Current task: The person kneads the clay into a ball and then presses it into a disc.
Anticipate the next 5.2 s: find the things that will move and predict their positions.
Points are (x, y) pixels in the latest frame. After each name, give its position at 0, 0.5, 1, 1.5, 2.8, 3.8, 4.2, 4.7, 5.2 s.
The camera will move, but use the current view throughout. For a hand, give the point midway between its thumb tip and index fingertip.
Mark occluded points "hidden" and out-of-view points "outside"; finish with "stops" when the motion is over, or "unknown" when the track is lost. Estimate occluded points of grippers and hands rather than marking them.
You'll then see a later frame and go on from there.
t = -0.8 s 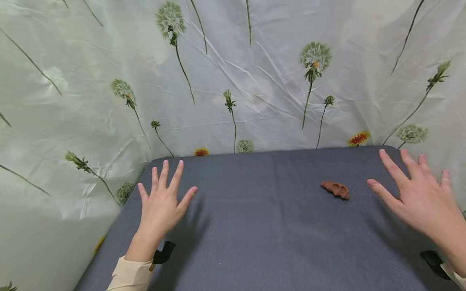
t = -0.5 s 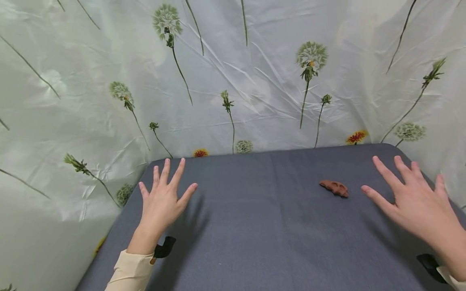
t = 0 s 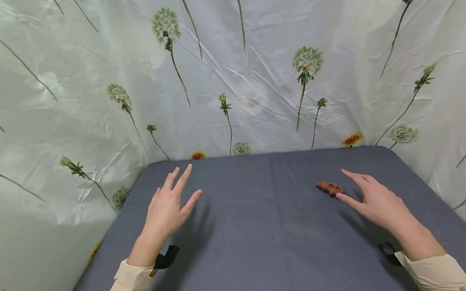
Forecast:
brown lump of clay: (330, 188) (330, 188) (329, 187) (316, 185) (270, 196) (249, 207) (243, 200) (236, 204) (257, 206)
left hand: (193, 180) (207, 190) (212, 192) (216, 189) (238, 175) (230, 171) (224, 170) (223, 169) (246, 182)
right hand: (340, 184) (330, 187) (328, 186) (313, 186) (270, 197) (249, 208) (245, 201) (238, 213) (258, 192)

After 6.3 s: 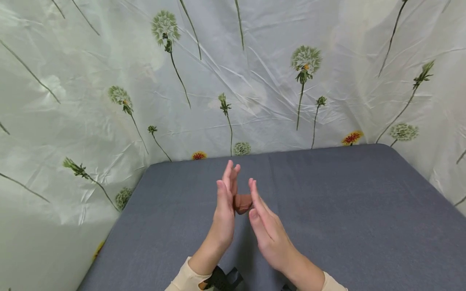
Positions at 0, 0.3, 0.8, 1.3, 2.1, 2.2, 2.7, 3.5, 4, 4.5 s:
brown lump of clay: (243, 203) (233, 211) (251, 199) (239, 205) (228, 204) (231, 207) (254, 201) (240, 203) (232, 204) (250, 201)
left hand: (224, 169) (221, 170) (231, 174) (226, 173) (211, 166) (218, 169) (239, 179) (244, 182) (215, 169) (235, 179)
right hand: (250, 197) (235, 215) (255, 192) (243, 207) (235, 212) (235, 213) (257, 189) (252, 193) (234, 210) (248, 196)

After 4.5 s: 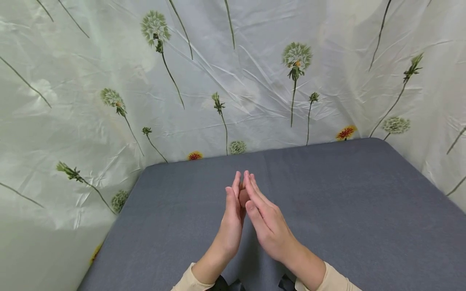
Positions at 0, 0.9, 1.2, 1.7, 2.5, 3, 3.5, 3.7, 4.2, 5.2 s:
brown lump of clay: (244, 198) (238, 199) (236, 199) (224, 202) (221, 207) (240, 199) (221, 203) (224, 202) (230, 201) (233, 202)
left hand: (228, 177) (225, 174) (220, 172) (211, 167) (209, 167) (223, 173) (208, 166) (223, 172) (213, 168) (217, 169)
right hand: (242, 193) (238, 199) (238, 197) (228, 211) (225, 215) (240, 196) (227, 213) (237, 202) stops

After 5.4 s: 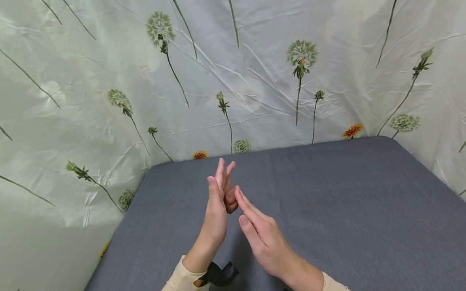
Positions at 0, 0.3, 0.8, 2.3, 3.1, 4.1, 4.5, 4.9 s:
brown lump of clay: (231, 201) (234, 203) (237, 201) (250, 200) (239, 203) (243, 204) (231, 206) (243, 205)
left hand: (214, 166) (221, 168) (221, 169) (234, 176) (223, 171) (229, 174) (214, 167) (230, 174)
right hand: (236, 205) (237, 206) (241, 200) (251, 190) (240, 200) (244, 199) (235, 207) (242, 200)

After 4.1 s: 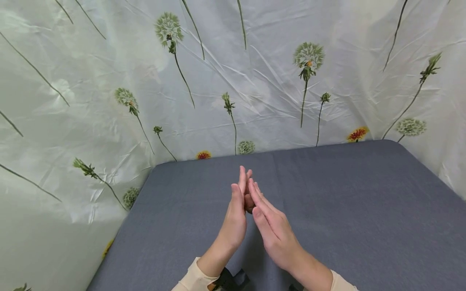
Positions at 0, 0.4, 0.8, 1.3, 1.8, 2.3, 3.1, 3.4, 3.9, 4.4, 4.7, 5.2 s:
brown lump of clay: (249, 204) (237, 205) (249, 205) (238, 207) (251, 201) (235, 203) (238, 199) (236, 200) (251, 194) (247, 196) (248, 196) (244, 198)
left hand: (235, 173) (221, 166) (236, 174) (219, 167) (237, 174) (216, 164) (220, 164) (221, 164) (234, 170) stops
right hand: (250, 199) (241, 207) (249, 200) (242, 206) (251, 196) (239, 208) (243, 204) (241, 206) (255, 191) (250, 197) (251, 195) (247, 200)

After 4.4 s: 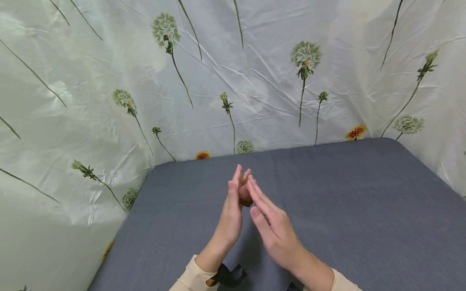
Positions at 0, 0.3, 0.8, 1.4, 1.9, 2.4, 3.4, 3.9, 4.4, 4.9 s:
brown lump of clay: (245, 196) (246, 195) (242, 197) (235, 201) (258, 195) (238, 199) (236, 196) (256, 196) (236, 199) (248, 198)
left hand: (231, 172) (230, 172) (231, 170) (219, 166) (244, 176) (222, 167) (222, 168) (243, 178) (226, 170) (235, 173)
right hand: (248, 197) (250, 195) (245, 200) (241, 205) (258, 187) (242, 205) (244, 200) (256, 188) (241, 204) (249, 196)

